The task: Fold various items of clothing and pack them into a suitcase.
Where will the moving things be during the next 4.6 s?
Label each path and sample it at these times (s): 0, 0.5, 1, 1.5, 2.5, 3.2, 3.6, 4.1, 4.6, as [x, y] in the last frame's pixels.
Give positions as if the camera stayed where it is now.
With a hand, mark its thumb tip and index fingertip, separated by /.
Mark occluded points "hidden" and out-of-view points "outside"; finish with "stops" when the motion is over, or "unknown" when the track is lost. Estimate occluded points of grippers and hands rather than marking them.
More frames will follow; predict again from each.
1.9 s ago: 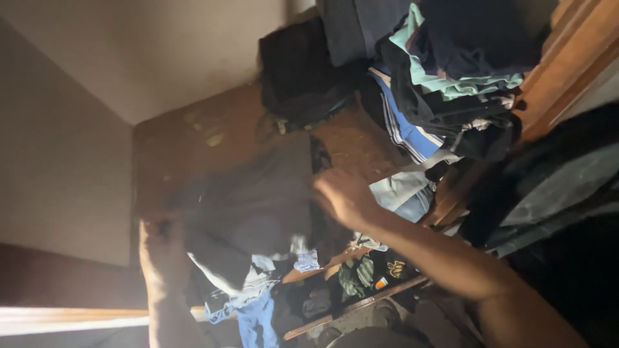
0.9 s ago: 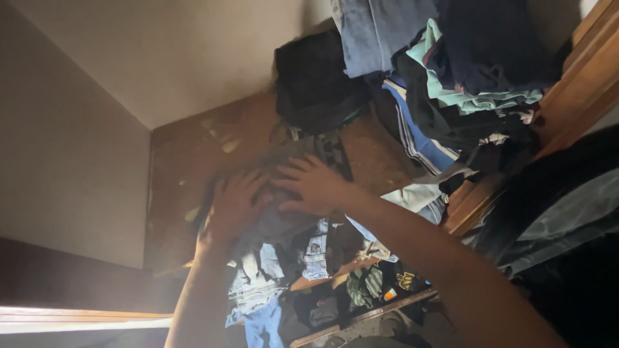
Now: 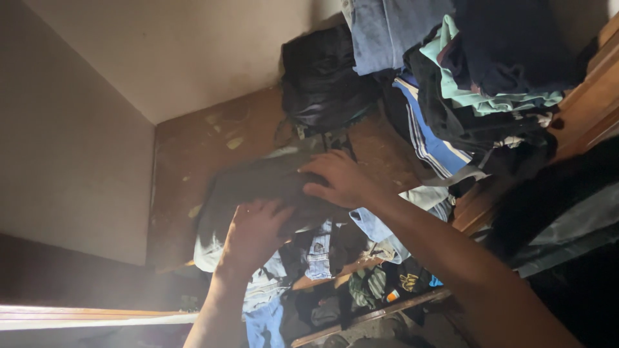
grey boxer shorts: [266, 189] [262, 197] [233, 183] [275, 202] [278, 197] [277, 198] [277, 198] [277, 198] [282, 189]
left hand: [287, 242]/[289, 206] [276, 229]/[278, 226] [187, 207]/[188, 187] [205, 197]/[198, 171] [269, 195]/[266, 169] [265, 188]/[257, 161] [265, 188]/[257, 162] [266, 188]/[257, 161] [291, 252]/[291, 200]
right hand: [306, 191]/[303, 169] [263, 173]/[258, 151] [246, 119]/[242, 96] [295, 138]/[299, 114] [294, 211]/[283, 180] [293, 212]/[283, 180] [293, 212]/[284, 182] [294, 212]/[284, 181] [337, 232]/[298, 202]

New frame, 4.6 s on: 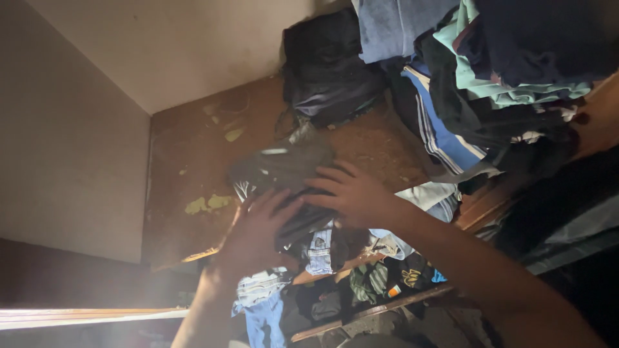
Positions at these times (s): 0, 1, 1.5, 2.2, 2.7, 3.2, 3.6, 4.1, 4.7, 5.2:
grey boxer shorts: [285, 182] [267, 179] [276, 172] [274, 179] [289, 180] [324, 204] [325, 208] [339, 238] [354, 252] [359, 278]
left hand: [294, 247]/[294, 194] [252, 163]/[243, 148] [266, 174]/[262, 150] [275, 177]/[254, 151] [285, 173]/[276, 154] [316, 199]/[301, 169] [318, 193]/[287, 160] [335, 227]/[326, 201] [338, 261]/[344, 225] [340, 279]/[354, 259]
right hand: [342, 227]/[301, 196] [279, 183]/[268, 156] [290, 164]/[286, 142] [295, 160]/[300, 147] [316, 159]/[320, 129] [341, 237]/[324, 214] [332, 232]/[329, 198] [354, 254]/[340, 221] [366, 260]/[351, 238] [380, 288]/[368, 266]

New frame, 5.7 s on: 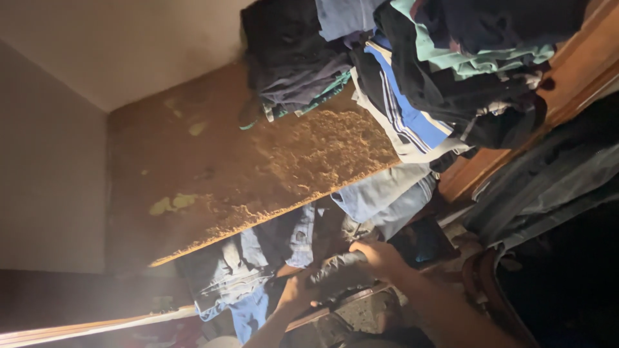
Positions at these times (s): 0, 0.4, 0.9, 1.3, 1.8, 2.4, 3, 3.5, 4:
left hand: [317, 291]/[319, 272] [311, 294]/[310, 276] [331, 323]/[338, 302] [264, 159]/[258, 133] [267, 154]/[255, 125] [318, 168]/[316, 144] [554, 266]/[554, 238] outside [600, 290]/[611, 267]
right hand: [358, 263]/[354, 250] [350, 264]/[346, 254] [330, 258]/[328, 257] [306, 156]/[303, 133] [305, 155]/[308, 132] [315, 154]/[313, 136] [532, 220]/[531, 210] outside outside

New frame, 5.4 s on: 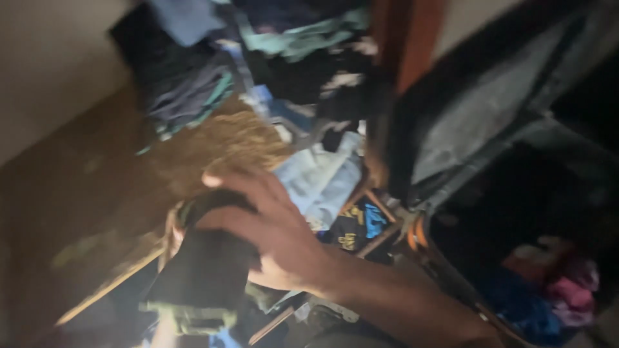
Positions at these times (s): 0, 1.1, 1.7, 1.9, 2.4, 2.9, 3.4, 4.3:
olive green shorts: [203, 266] [132, 217] [110, 246] [170, 229] [190, 214] [74, 196] [163, 201] [162, 198]
left hand: [173, 243]/[170, 207] [164, 221]/[143, 207] [14, 260]/outside [96, 234]/[98, 216] [105, 272]/[76, 253] outside [160, 211]/[146, 185] [156, 177]/[138, 156]
right hand: [234, 262]/[202, 224] [163, 242]/[158, 199] [163, 153]/[152, 131] [160, 161]/[152, 145] [258, 114]/[226, 97] [165, 38]/[171, 12] [193, 211]/[180, 176] [204, 157]/[203, 124]

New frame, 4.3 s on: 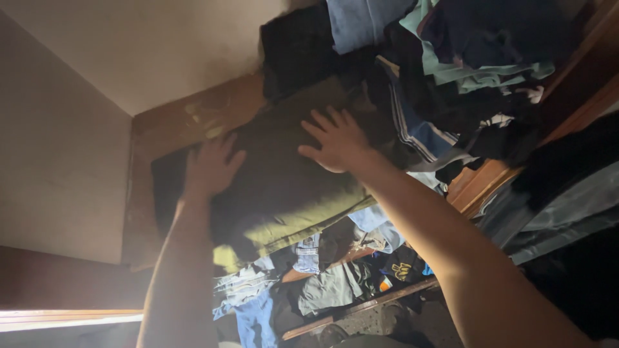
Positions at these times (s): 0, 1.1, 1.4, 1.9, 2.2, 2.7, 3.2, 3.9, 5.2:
olive green shorts: [276, 174] [276, 174] [276, 174] [276, 174] [276, 174] [276, 174] [254, 188] [270, 181] [226, 196]
left hand: [245, 156]/[234, 132] [217, 155]/[200, 135] [200, 148]/[180, 136] [281, 164]/[271, 136] [268, 159]/[259, 136] [230, 158]/[212, 137] [241, 147]/[226, 129] [235, 140]/[223, 128] [100, 170]/[103, 156]
right hand: [299, 151]/[303, 121] [300, 155]/[303, 123] [299, 156]/[303, 123] [296, 161]/[300, 128] [298, 163]/[301, 130] [296, 167]/[298, 134] [289, 269]/[290, 273] [301, 229]/[297, 230] [334, 196]/[330, 145]

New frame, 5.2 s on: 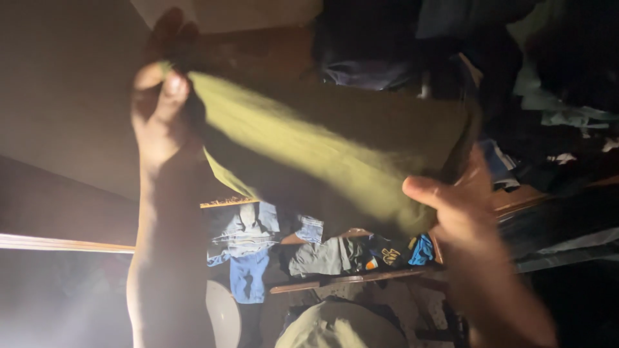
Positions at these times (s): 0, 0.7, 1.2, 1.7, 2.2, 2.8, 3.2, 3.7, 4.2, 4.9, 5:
olive green shorts: [319, 150] [296, 153] [294, 147] [293, 145] [293, 140] [296, 141] [298, 146] [300, 139] stops
left hand: [184, 79]/[186, 65] [187, 76]/[177, 76] [236, 111]/[220, 91] [237, 111]/[224, 98] [280, 189]/[281, 170] [275, 161]/[279, 150] [258, 124]/[261, 109] [263, 120]/[261, 105] [279, 98]/[272, 95] [305, 207]/[298, 177] [301, 238]/[307, 186]
right hand: [408, 183]/[420, 130] [367, 80]/[398, 43] [313, 158]/[307, 127] [313, 161]/[310, 127] [332, 192]/[322, 166] [332, 221]/[310, 211] [332, 228]/[311, 212] [306, 164]/[304, 169] [310, 209]/[315, 198] [323, 141]/[326, 116] [324, 142]/[326, 114]

